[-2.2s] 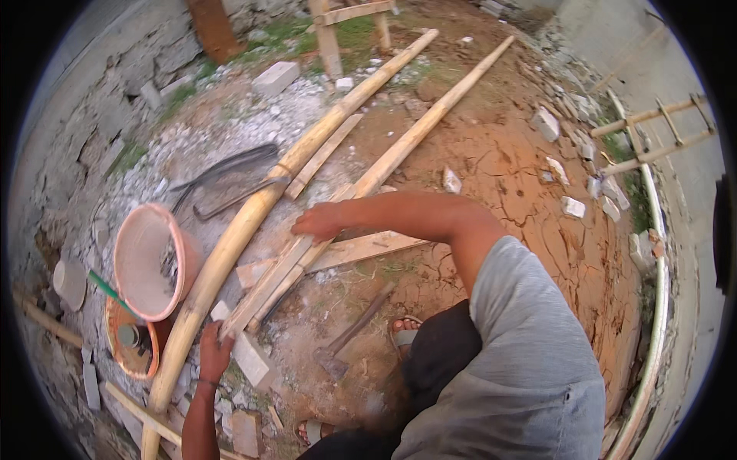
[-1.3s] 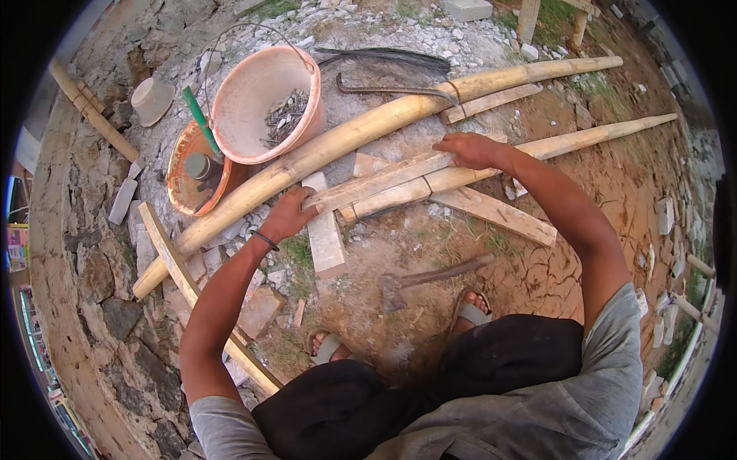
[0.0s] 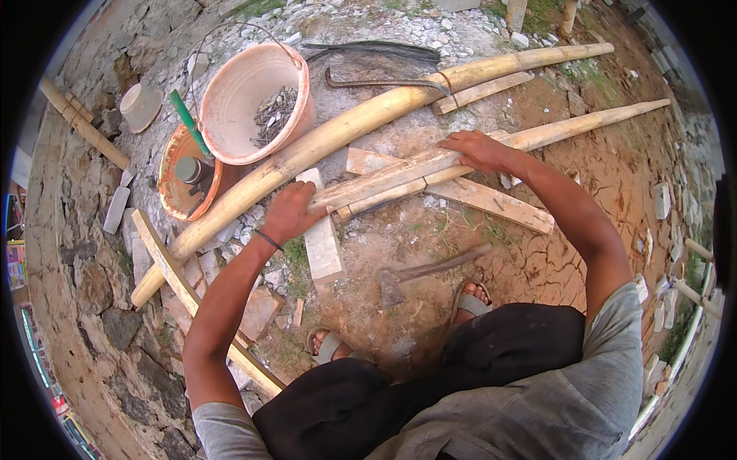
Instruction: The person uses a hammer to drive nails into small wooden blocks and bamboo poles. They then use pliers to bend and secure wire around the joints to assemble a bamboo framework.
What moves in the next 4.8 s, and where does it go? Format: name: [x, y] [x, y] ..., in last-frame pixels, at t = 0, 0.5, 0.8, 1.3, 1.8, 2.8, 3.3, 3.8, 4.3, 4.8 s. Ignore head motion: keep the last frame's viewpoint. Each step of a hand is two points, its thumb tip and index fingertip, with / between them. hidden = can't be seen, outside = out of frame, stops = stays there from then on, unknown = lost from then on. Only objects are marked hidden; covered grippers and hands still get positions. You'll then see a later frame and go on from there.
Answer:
short wooden batten: [395, 175] [404, 173] [423, 164] [423, 164] [397, 180] [343, 212] [345, 210] [356, 205] [341, 214] [339, 218]
thin bamboo pole: [533, 138] [530, 141] [528, 140] [524, 142] [521, 146] [481, 160] [494, 158] [500, 154] [508, 152] [483, 162]
left hand: [327, 210]/[311, 196] [351, 209]/[334, 183] [389, 208]/[369, 178] [385, 212]/[372, 173] [358, 224]/[348, 190] [325, 242]/[315, 217] [325, 239]/[324, 212] [358, 223]/[347, 188] [396, 209]/[384, 185] [398, 208]/[387, 186]
right hand: [459, 160]/[440, 144] [461, 181]/[440, 144] [457, 183]/[447, 146] [452, 180]/[447, 149] [435, 187]/[427, 161] [411, 202]/[392, 178] [411, 195]/[392, 173] [414, 195]/[395, 171] [416, 162]/[406, 143] [417, 75]/[416, 73]

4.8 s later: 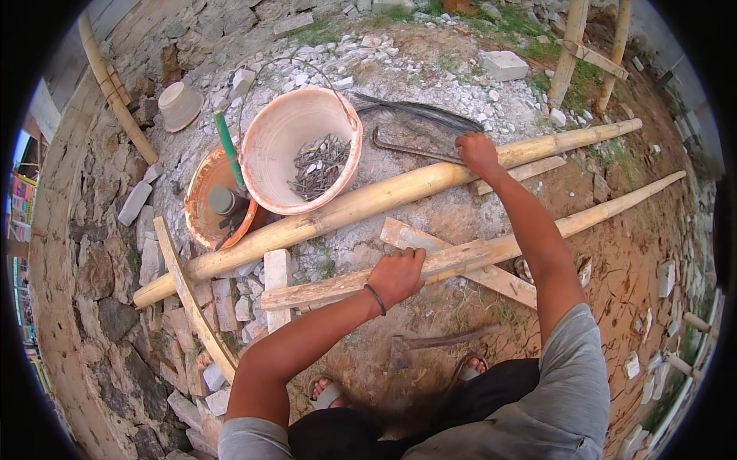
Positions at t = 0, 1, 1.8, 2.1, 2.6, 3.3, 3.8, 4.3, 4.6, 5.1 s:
short wooden batten: [363, 281] [372, 275] [375, 277] [393, 272] [385, 279] stops
thin bamboo pole: [507, 246] [536, 240] [537, 241] [548, 249] [558, 279] stops
thin binding wire strands: [458, 138] [501, 138] [688, 227] [674, 181] [429, 215] [320, 240] [372, 275] [372, 282] [390, 265] [347, 233]
left hand: [422, 282]/[415, 260] [419, 283]/[414, 258] [426, 287]/[417, 251] [450, 256]/[437, 226] [404, 137]/[422, 156] [217, 102]/[231, 96] [345, 208]/[353, 202] [344, 212]/[355, 209] [388, 239]/[395, 243] [274, 153]/[277, 153]
right hand: [461, 149]/[460, 147] [507, 137]/[510, 140] [695, 227]/[689, 232] [687, 185]/[682, 180] [451, 273]/[444, 269] [424, 340]/[419, 336] [397, 321]/[392, 318] [397, 332]/[390, 327] [382, 326]/[384, 281] [410, 289]/[414, 290]

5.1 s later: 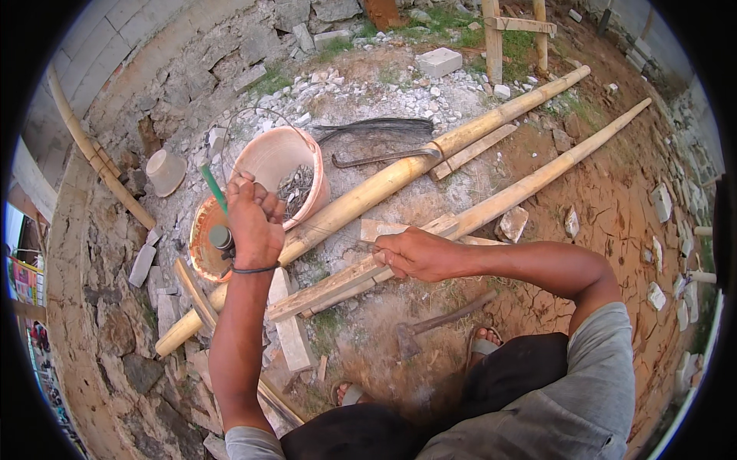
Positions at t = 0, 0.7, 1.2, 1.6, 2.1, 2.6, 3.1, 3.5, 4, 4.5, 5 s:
thin binding wire strands: [317, 224] [325, 219] [368, 224] [364, 220] [283, 220] [296, 241] [324, 250] [322, 272] [338, 270] [343, 273] [338, 287]
left hand: [251, 178]/[252, 177] [245, 200]/[245, 199] [363, 217]/[367, 224] [311, 211]/[315, 214] [269, 218]/[271, 217] [297, 244]/[298, 244] [324, 250]/[326, 252] [322, 272]/[324, 273] [338, 273]/[339, 273] [342, 275]/[344, 277] [339, 286]/[341, 288]
right hand: [380, 259]/[387, 262] [417, 234]/[404, 223] [382, 233]/[387, 219] [415, 229]/[429, 221] [418, 172]/[419, 170] [419, 141]/[420, 136] [422, 133]/[417, 131] [418, 132]/[421, 130] [429, 124]/[434, 127] [425, 128]/[431, 141] [442, 127]/[443, 135]

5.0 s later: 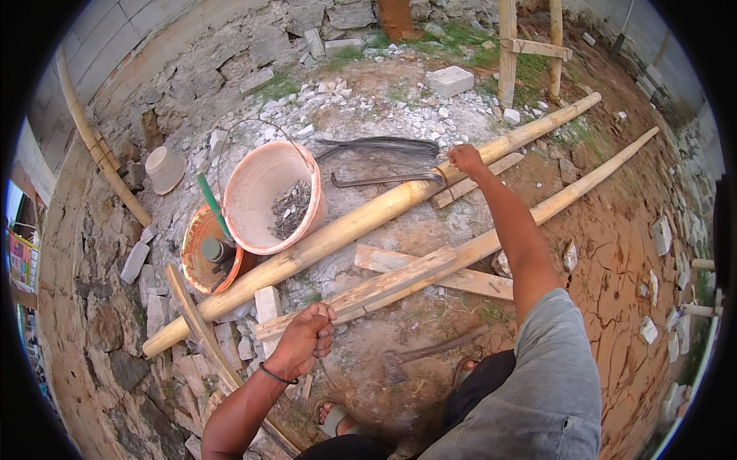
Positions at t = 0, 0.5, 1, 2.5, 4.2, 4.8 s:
thin binding wire strands: [327, 316] [333, 314] [299, 195] [324, 263] [346, 235] [370, 243]
left hand: [328, 316]/[331, 318] [335, 313]/[337, 316] [297, 198]/[303, 199] [292, 216]/[309, 232] [205, 211]/[240, 213] [365, 253]/[386, 269]
right hand: [448, 151]/[447, 159] [437, 146]/[436, 153] [624, 194]/[622, 194] [362, 319]/[356, 305] [506, 194]/[511, 189] [394, 240]/[393, 238]

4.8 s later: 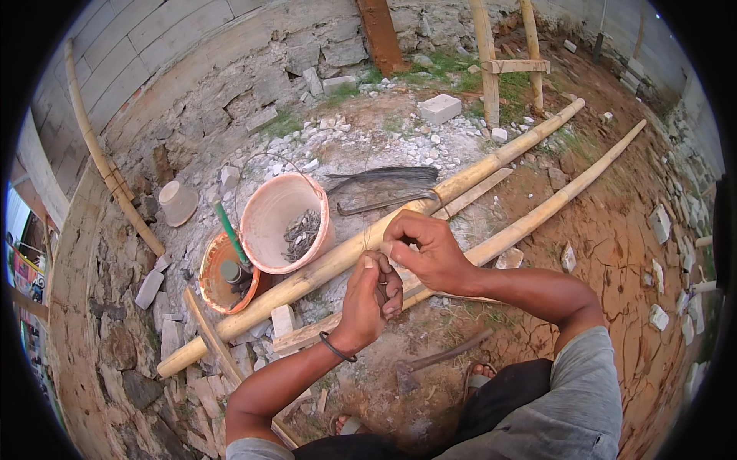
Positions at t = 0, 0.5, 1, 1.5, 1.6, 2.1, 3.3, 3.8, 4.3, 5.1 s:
thin binding wire strands: [373, 247] [397, 250] [399, 257] [391, 254] [388, 251] [398, 251] [300, 261] [300, 283] [370, 279] [373, 283]
left hand: [370, 256]/[388, 270] [388, 290]/[401, 297] [389, 289]/[405, 297] [387, 260]/[400, 274] [386, 261]/[397, 274] [402, 264]/[409, 268] [145, 269]/[145, 264] [174, 276]/[175, 275] [376, 281]/[378, 285] [375, 294]/[385, 294]
right hand: [392, 241]/[392, 241] [416, 190]/[414, 191] [403, 208]/[397, 194] [390, 240]/[389, 201] [393, 243]/[385, 216] [397, 227]/[393, 236] [436, 252]/[424, 246] [423, 289]/[419, 287] [386, 352]/[385, 343] [378, 344]/[379, 338]

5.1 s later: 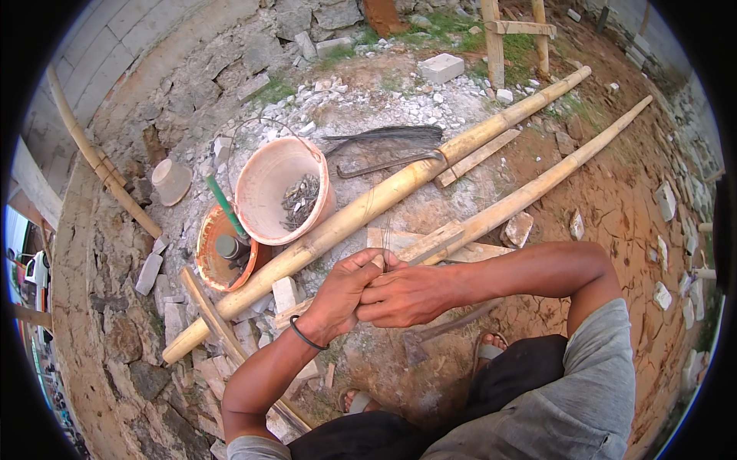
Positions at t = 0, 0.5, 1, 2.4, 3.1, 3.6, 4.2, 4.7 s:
thin binding wire strands: [380, 251] [352, 245] [368, 206] [416, 235] [468, 270] [460, 241] [442, 247] [434, 234]
left hand: [383, 263]/[394, 263] [350, 225]/[352, 228] [358, 192]/[368, 188] [386, 189]/[393, 189] [432, 236]/[419, 232] [433, 218]/[427, 227] [433, 223]/[437, 228] [424, 205]/[425, 208]
right hand: [388, 318]/[388, 312] [386, 297]/[377, 268] [371, 227]/[369, 227] [443, 250]/[434, 254] [515, 302]/[510, 303] [486, 266]/[484, 266] [458, 261]/[454, 260] [464, 274]/[460, 274]

